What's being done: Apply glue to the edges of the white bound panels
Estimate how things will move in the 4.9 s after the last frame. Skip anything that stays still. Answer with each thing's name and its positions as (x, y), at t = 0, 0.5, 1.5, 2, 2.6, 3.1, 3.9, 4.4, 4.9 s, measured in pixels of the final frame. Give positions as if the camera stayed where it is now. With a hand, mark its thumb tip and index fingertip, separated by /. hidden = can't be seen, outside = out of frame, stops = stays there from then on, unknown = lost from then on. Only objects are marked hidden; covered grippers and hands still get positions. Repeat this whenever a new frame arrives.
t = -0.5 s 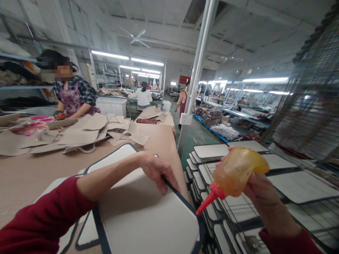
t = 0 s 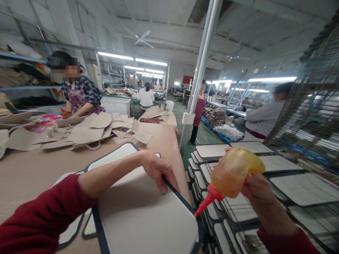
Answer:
white panel with dark binding: (142, 210) (140, 213) (140, 196) (137, 193) (136, 188) (134, 183) (134, 185) (137, 184) (140, 181)
glue squeeze bottle with red nozzle: (234, 174) (236, 175) (239, 177) (235, 181) (232, 183) (231, 185) (229, 186) (222, 182) (214, 180)
left hand: (165, 206)/(180, 202) (164, 205)/(178, 202) (158, 175)/(166, 177) (157, 169)/(166, 173) (154, 166)/(163, 167) (152, 163)/(162, 163) (151, 158)/(159, 158) (152, 158)/(159, 157) (153, 156)/(160, 155)

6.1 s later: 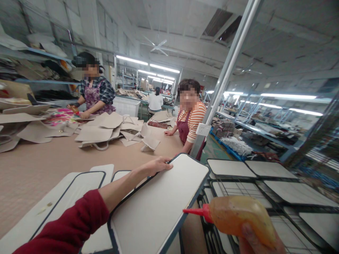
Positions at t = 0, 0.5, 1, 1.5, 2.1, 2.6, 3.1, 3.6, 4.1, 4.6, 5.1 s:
white panel with dark binding: (160, 203) (165, 202) (168, 199) (168, 193) (164, 184) (166, 174) (169, 173) (167, 170) (167, 180) (166, 186) (165, 173)
glue squeeze bottle with red nozzle: (239, 218) (237, 221) (237, 222) (233, 222) (232, 222) (237, 226) (228, 226) (231, 222) (239, 190) (235, 200) (231, 215)
left hand: (177, 169)/(178, 167) (179, 166)/(179, 164) (180, 163)/(179, 162) (175, 161)/(176, 159) (168, 157)/(167, 155) (161, 152)/(159, 151) (161, 155)/(159, 155) (154, 154)/(153, 150) (164, 152)/(164, 148) (166, 154)/(166, 151) (158, 150)/(158, 147)
right hand: (240, 218)/(249, 210) (237, 222)/(247, 210) (233, 223)/(241, 207) (230, 224)/(237, 205) (229, 223)/(235, 204) (233, 228)/(252, 219) (225, 226)/(249, 221) (232, 224)/(239, 215) (245, 194)/(250, 178) (241, 205)/(242, 181) (239, 215)/(240, 199)

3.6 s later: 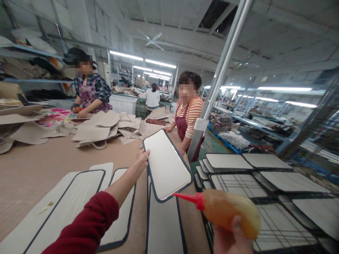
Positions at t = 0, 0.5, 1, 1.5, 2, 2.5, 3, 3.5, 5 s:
white panel with dark binding: (166, 165) (167, 175) (166, 180) (164, 168) (161, 191) (163, 191) (158, 175) (168, 175) (161, 185)
glue squeeze bottle with red nozzle: (228, 210) (236, 180) (231, 190) (228, 204) (238, 168) (232, 179) (226, 202) (206, 220) (232, 219)
left hand: (152, 150)/(151, 146) (162, 148)/(162, 144) (165, 150)/(164, 147) (157, 146)/(156, 143) (166, 152)/(166, 147) (168, 152)/(168, 146) (151, 147)/(150, 142) (152, 174)/(154, 168) (170, 173)/(178, 168)
right hand: (229, 212)/(235, 204) (240, 184)/(245, 168) (237, 194)/(238, 172) (235, 204)/(236, 188) (242, 169)/(246, 160) (236, 182)/(239, 166) (236, 200)/(230, 184) (220, 225)/(208, 218) (243, 218)/(235, 211)

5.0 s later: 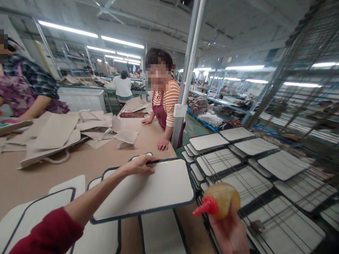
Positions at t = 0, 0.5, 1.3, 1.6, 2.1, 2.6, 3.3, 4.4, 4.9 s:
white panel with dark binding: (146, 188) (140, 200) (149, 209) (145, 209) (140, 205) (144, 204) (147, 207) hidden (140, 194)
glue squeeze bottle with red nozzle: (220, 200) (248, 175) (271, 194) (273, 199) (268, 203) (263, 201) (245, 190) hidden hidden
left hand: (153, 172)/(162, 163) (155, 182)/(165, 174) (163, 187)/(172, 178) (160, 187)/(167, 178) (155, 185)/(164, 175) (155, 179)/(162, 170) (155, 177)/(160, 169) unknown
right hand: (230, 198)/(222, 191) (255, 178)/(256, 167) (281, 201)/(275, 178) (284, 207)/(275, 177) (280, 211)/(269, 180) (262, 203)/(273, 191) (244, 192)/(258, 182) unknown

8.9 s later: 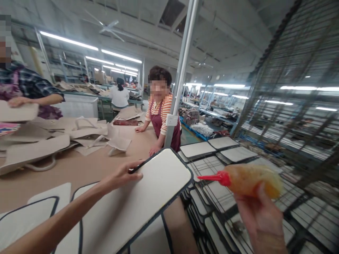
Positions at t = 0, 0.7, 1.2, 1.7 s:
white panel with dark binding: (132, 203) (129, 225) (124, 224) (130, 218)
glue squeeze bottle with red nozzle: (250, 181) (255, 183) (257, 190) hidden
left hand: (144, 176)/(150, 165) (143, 192)/(155, 175) (139, 190)/(151, 174) (143, 187)/(150, 173)
right hand: (257, 177)/(254, 170) (262, 187)/(252, 163) (263, 195)/(253, 171) unknown

